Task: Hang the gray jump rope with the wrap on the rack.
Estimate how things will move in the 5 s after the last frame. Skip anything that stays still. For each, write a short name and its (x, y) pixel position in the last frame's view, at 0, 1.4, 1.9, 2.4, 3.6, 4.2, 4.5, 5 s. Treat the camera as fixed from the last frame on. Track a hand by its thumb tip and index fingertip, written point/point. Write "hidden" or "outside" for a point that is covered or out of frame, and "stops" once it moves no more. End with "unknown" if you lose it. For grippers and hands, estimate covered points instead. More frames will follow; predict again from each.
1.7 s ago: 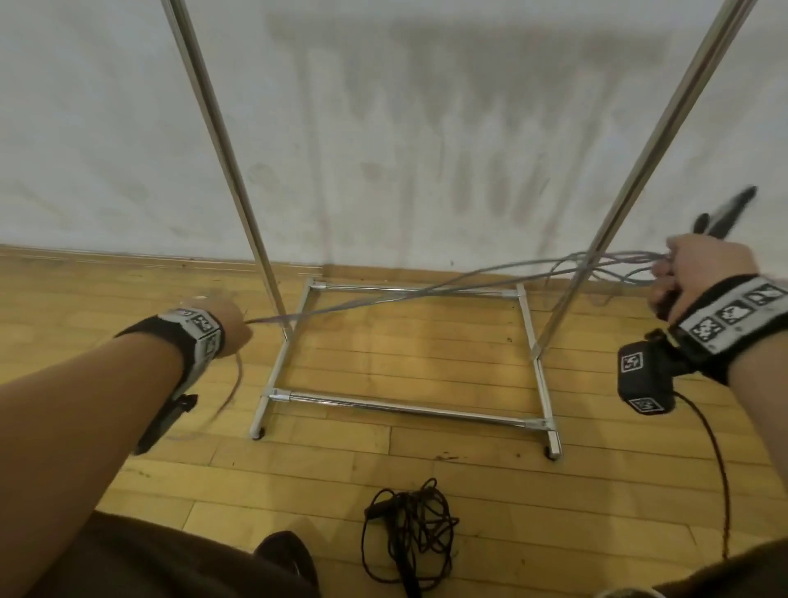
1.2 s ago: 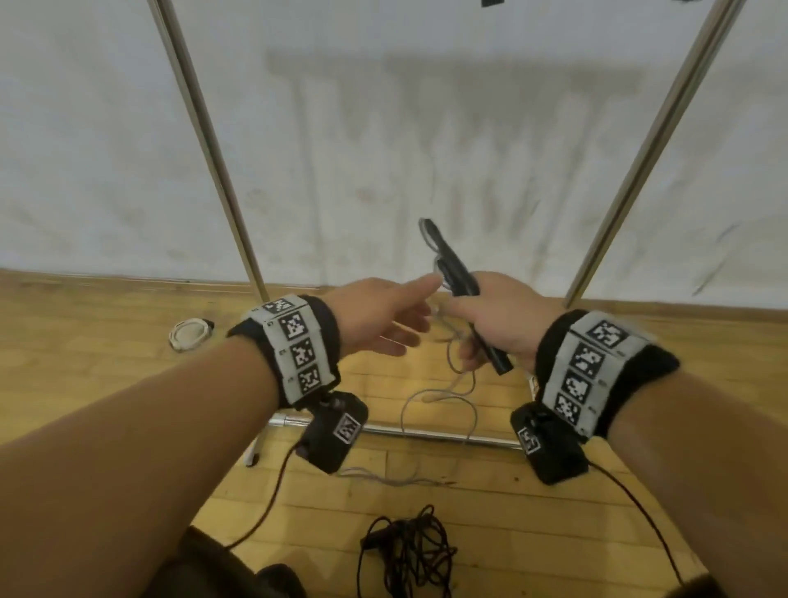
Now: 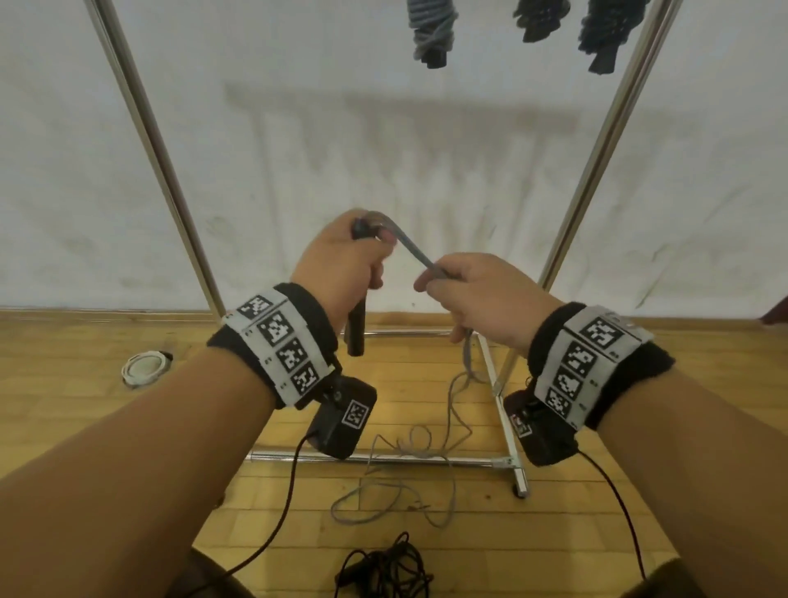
gray jump rope: (361, 281) (407, 362) (407, 345) (448, 353) (417, 293) (456, 389) (425, 292) (448, 385)
left hand: (382, 253)/(392, 244) (420, 389)/(409, 377) (389, 356)/(388, 348) (450, 368)/(446, 364) (404, 306)/(407, 309) (445, 387)/(454, 375) (414, 308)/(410, 313) (437, 374)/(441, 372)
right hand: (429, 282)/(414, 286) (457, 306)/(454, 324) (448, 356)/(456, 370) (464, 308)/(467, 336) (437, 344)/(448, 390) (456, 334)/(469, 347) (432, 333)/(438, 369) (450, 359)/(461, 354)

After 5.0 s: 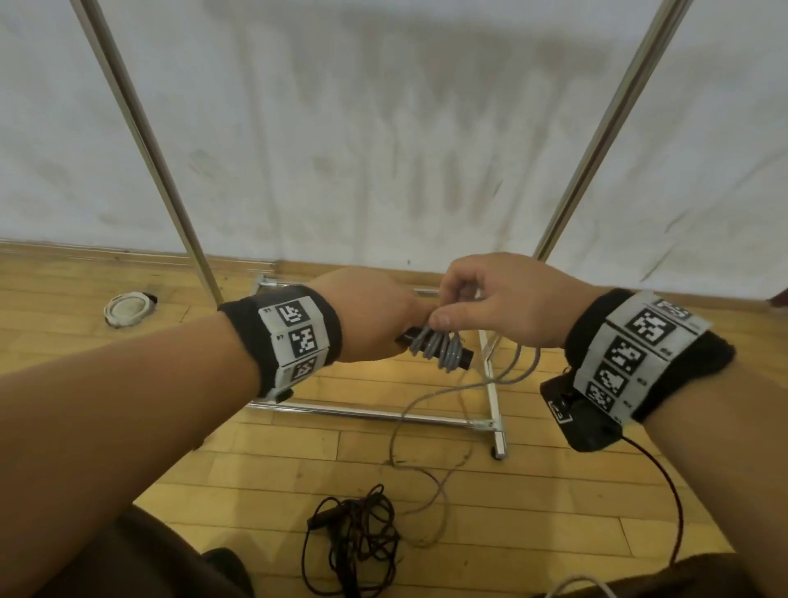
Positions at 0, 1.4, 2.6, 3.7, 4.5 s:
gray jump rope: (426, 343) (429, 271) (407, 387) (415, 365) (401, 290)
left hand: (415, 331)/(421, 328) (426, 293)/(427, 298) (395, 402)/(391, 372) (403, 387)/(409, 369) (429, 275)/(425, 291)
right hand: (428, 313)/(442, 309) (448, 317)/(457, 342) (422, 332)/(436, 343) (434, 334)/(440, 351) (433, 324)/(437, 343)

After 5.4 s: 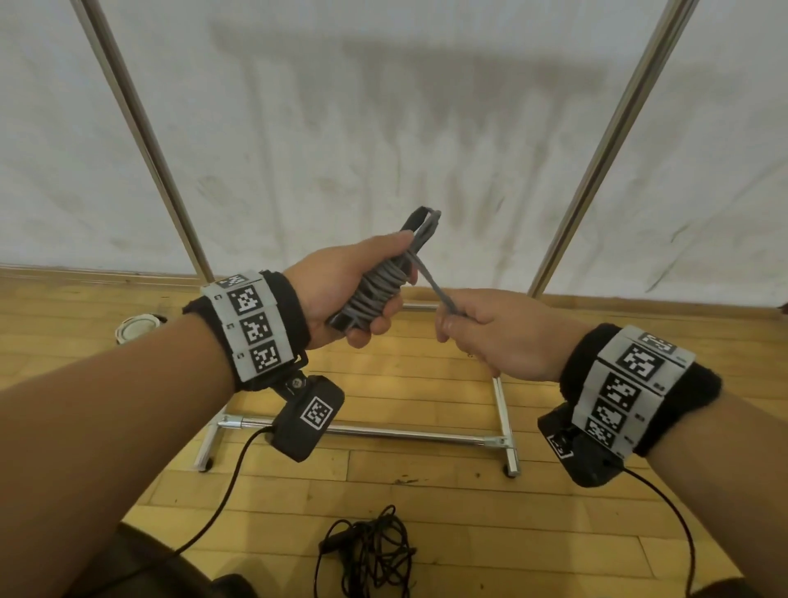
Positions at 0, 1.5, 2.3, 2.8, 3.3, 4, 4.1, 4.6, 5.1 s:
gray jump rope: (385, 277) (423, 403) (405, 355) (432, 374) (441, 369) (401, 349) (399, 350) (404, 337) (406, 332)
left hand: (412, 237)/(415, 278) (425, 420)/(417, 410) (457, 335)/(456, 347) (445, 392)/(440, 365) (439, 382)/(421, 385) (443, 326)/(438, 329) (447, 326)/(444, 329) (452, 314)/(452, 304) (442, 267)/(434, 321)
right hand: (443, 316)/(439, 336) (431, 362)/(451, 363) (448, 355)/(452, 368) (457, 346)/(424, 342) (441, 331)/(420, 344) (458, 302)/(455, 299) (456, 304)/(459, 297) (449, 312)/(445, 289) (446, 311)/(446, 285)

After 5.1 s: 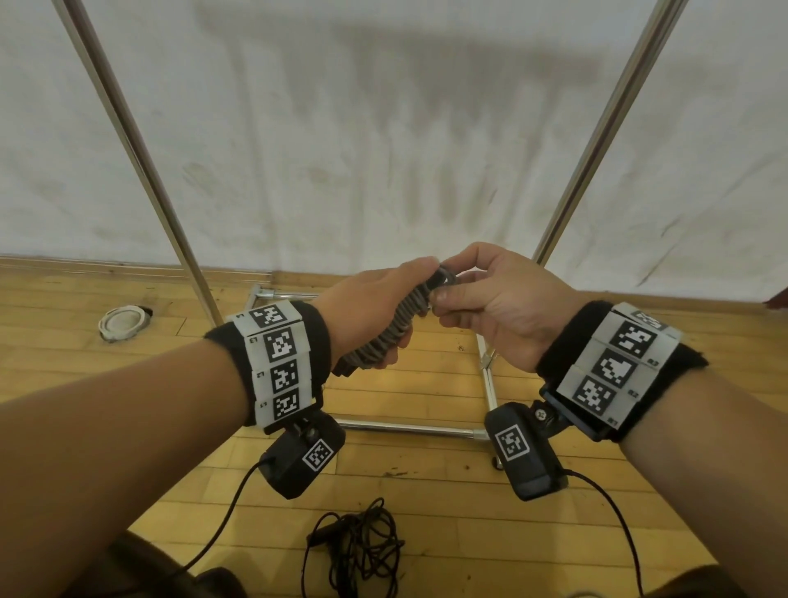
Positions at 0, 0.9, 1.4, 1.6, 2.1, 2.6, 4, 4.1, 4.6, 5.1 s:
gray jump rope: (394, 324) (392, 314) (389, 314) (384, 312) (380, 286) (390, 278) (363, 263) (342, 245) outside outside
left hand: (431, 257)/(423, 313) (426, 258)/(423, 289) (442, 265)/(441, 280) (438, 276)/(428, 273) (388, 304)/(394, 272) (430, 287)/(398, 292) (381, 157)/(403, 186) (369, 92)/(391, 129) outside outside
right hand: (435, 302)/(436, 276) (439, 266)/(427, 244) (433, 269)/(415, 240) (441, 257)/(418, 240) (457, 265)/(433, 259) (442, 258)/(422, 263) (363, 139)/(364, 170) (347, 81)/(351, 119) outside outside

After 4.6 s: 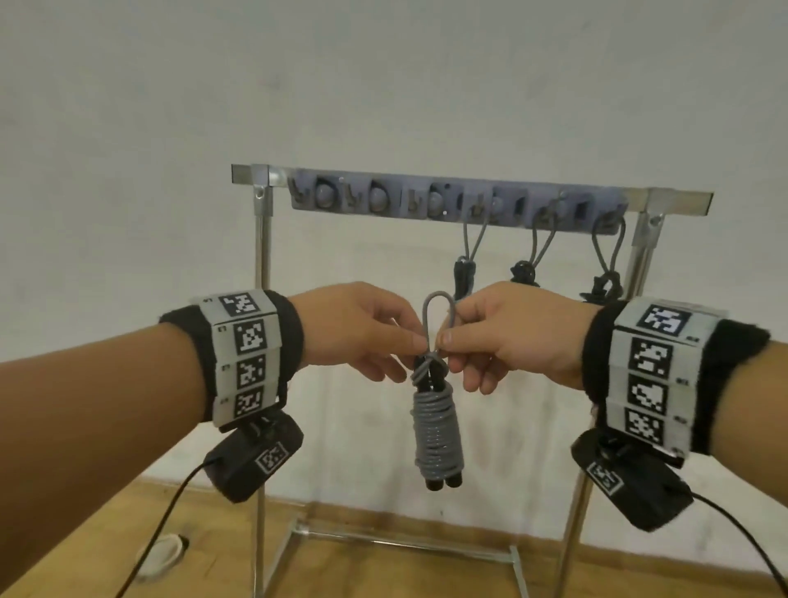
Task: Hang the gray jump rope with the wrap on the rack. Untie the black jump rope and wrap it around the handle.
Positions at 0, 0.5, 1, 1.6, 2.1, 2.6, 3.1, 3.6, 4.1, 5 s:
gray jump rope: (436, 425) (429, 330) (417, 283) (400, 304) hidden hidden hidden hidden hidden hidden
left hand: (422, 342)/(421, 349) (405, 248)/(405, 259) (389, 209)/(394, 224) (394, 244)/(390, 266) outside outside outside outside outside (437, 565)/(431, 581)
right hand: (443, 338)/(443, 353) (434, 255)/(432, 269) (420, 217)/(417, 220) (418, 266)/(412, 257) outside outside outside outside outside (458, 595)/outside

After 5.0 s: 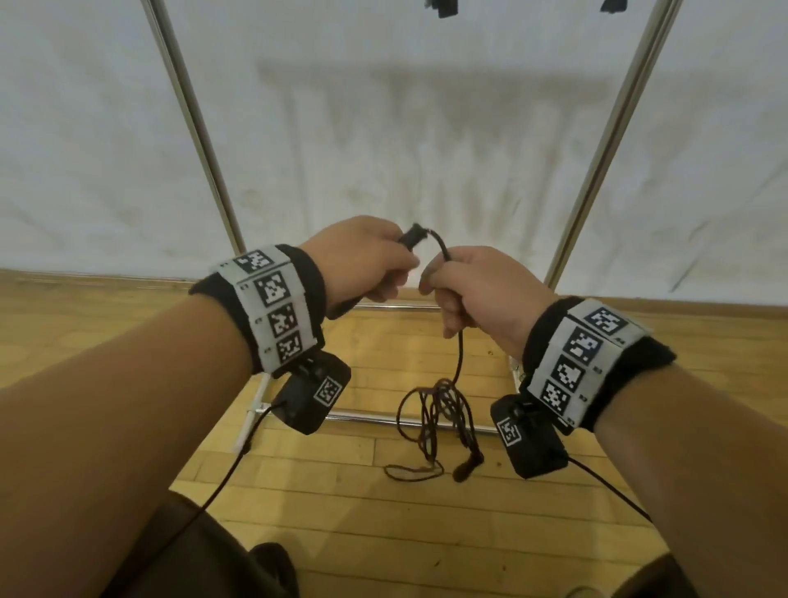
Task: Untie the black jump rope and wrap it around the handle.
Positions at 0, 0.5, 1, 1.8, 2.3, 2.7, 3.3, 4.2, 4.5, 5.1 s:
black jump rope: (438, 404) (479, 438) (430, 359) (454, 373) (430, 357) (442, 348) (458, 357) (430, 260) (425, 294) (418, 304)
left hand: (414, 258)/(407, 271) (288, 121)/(290, 163) (436, 291)/(437, 285) (358, 238)/(358, 214) (432, 301)/(428, 300) (420, 257)/(402, 267) (409, 293)/(420, 267) (437, 253)/(433, 260) (428, 308)/(416, 303) (412, 315)/(396, 298)
right hand: (435, 280)/(422, 294) (449, 383)/(447, 401) (435, 286)/(430, 311) (451, 341)/(461, 359) (423, 323)/(424, 331) (431, 337)/(433, 346) (442, 315)/(455, 341) (476, 298)/(457, 285) (457, 314)/(433, 291) (444, 335)/(426, 329)

